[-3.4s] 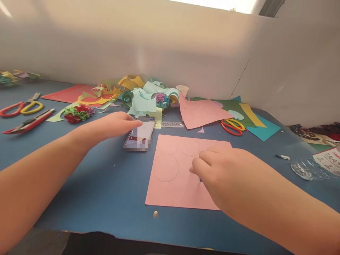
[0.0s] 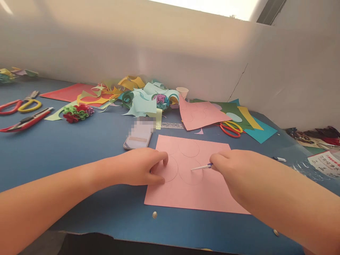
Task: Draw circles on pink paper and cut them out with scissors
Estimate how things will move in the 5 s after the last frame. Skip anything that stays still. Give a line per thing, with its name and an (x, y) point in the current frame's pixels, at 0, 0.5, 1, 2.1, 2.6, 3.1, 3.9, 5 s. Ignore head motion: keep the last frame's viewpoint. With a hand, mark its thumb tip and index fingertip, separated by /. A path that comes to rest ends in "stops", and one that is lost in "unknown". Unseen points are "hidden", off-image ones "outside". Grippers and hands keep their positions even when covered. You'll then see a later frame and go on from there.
white and blue drawing compass: (205, 167) (192, 174) (190, 154) (205, 173) (201, 158) (188, 157) (203, 163) (187, 158)
right hand: (233, 178)/(233, 186) (214, 171)/(213, 179) (194, 143)/(211, 160) (241, 181)/(228, 182) (222, 152)/(212, 159) (211, 159)/(195, 166) (228, 163)/(223, 173) (187, 151)/(206, 165)

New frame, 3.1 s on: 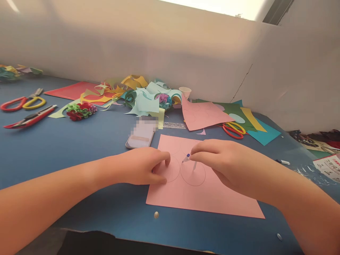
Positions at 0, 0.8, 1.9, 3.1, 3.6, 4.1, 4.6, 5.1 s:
white and blue drawing compass: (190, 158) (206, 164) (190, 158) (207, 161) (193, 155) (191, 156) (206, 162) (200, 171)
right hand: (215, 160)/(197, 167) (231, 165)/(226, 175) (190, 152)/(209, 166) (231, 157)/(223, 166) (215, 158)/(196, 164) (216, 154)/(196, 162) (241, 173)/(230, 178) (201, 163)/(198, 174)

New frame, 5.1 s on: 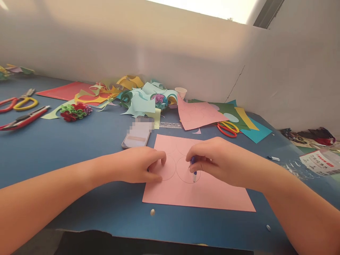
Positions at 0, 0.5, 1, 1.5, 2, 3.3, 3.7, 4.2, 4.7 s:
white and blue drawing compass: (194, 169) (213, 135) (214, 137) stops
right hand: (195, 161)/(192, 171) (218, 122)/(220, 132) (214, 124)/(218, 133) (220, 127)/(219, 133) (220, 127)/(219, 134) (218, 128)/(220, 133) (217, 127)/(221, 134) (220, 128)/(220, 133) (221, 128)/(220, 133)

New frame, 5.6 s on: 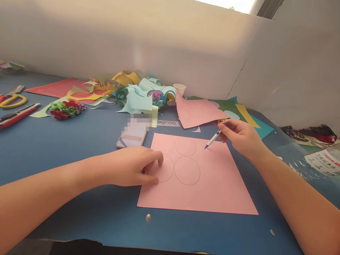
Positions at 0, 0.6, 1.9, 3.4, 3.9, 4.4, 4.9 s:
white and blue drawing compass: (215, 137) (216, 140) (221, 145) (214, 136) (210, 143) (211, 143) (213, 135)
right hand: (218, 125)/(219, 130) (221, 129)/(216, 131) (222, 135)/(245, 148) (218, 125)/(224, 133) (224, 137)/(218, 144) (216, 134)/(212, 139) (217, 126)/(225, 133)

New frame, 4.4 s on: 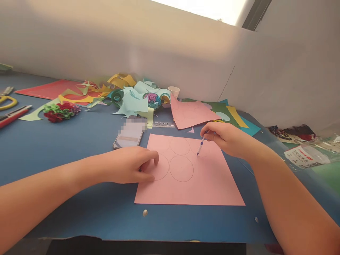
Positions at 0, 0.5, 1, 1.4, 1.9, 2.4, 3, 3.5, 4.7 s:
white and blue drawing compass: (202, 142) (204, 134) (208, 145) (200, 142) (213, 141) (200, 134) (202, 144) (200, 134) (202, 135)
right hand: (207, 133)/(203, 138) (208, 126)/(215, 133) (202, 134)/(223, 144) (200, 131)/(223, 141) (214, 133)/(224, 140) (202, 129)/(200, 132) (216, 137)/(207, 142) (210, 128)/(204, 131) (200, 126)/(220, 139)

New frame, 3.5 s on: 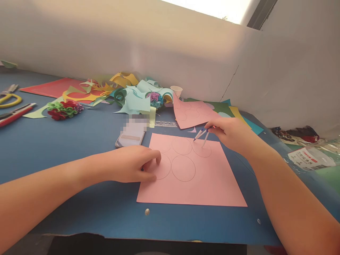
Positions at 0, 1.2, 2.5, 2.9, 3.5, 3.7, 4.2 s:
white and blue drawing compass: (202, 135) (205, 135) (201, 141) (203, 143) (209, 147) (212, 148) (202, 139)
right hand: (213, 129)/(206, 131) (203, 126)/(223, 140) (217, 139)/(205, 144) (217, 139)/(208, 143) unknown

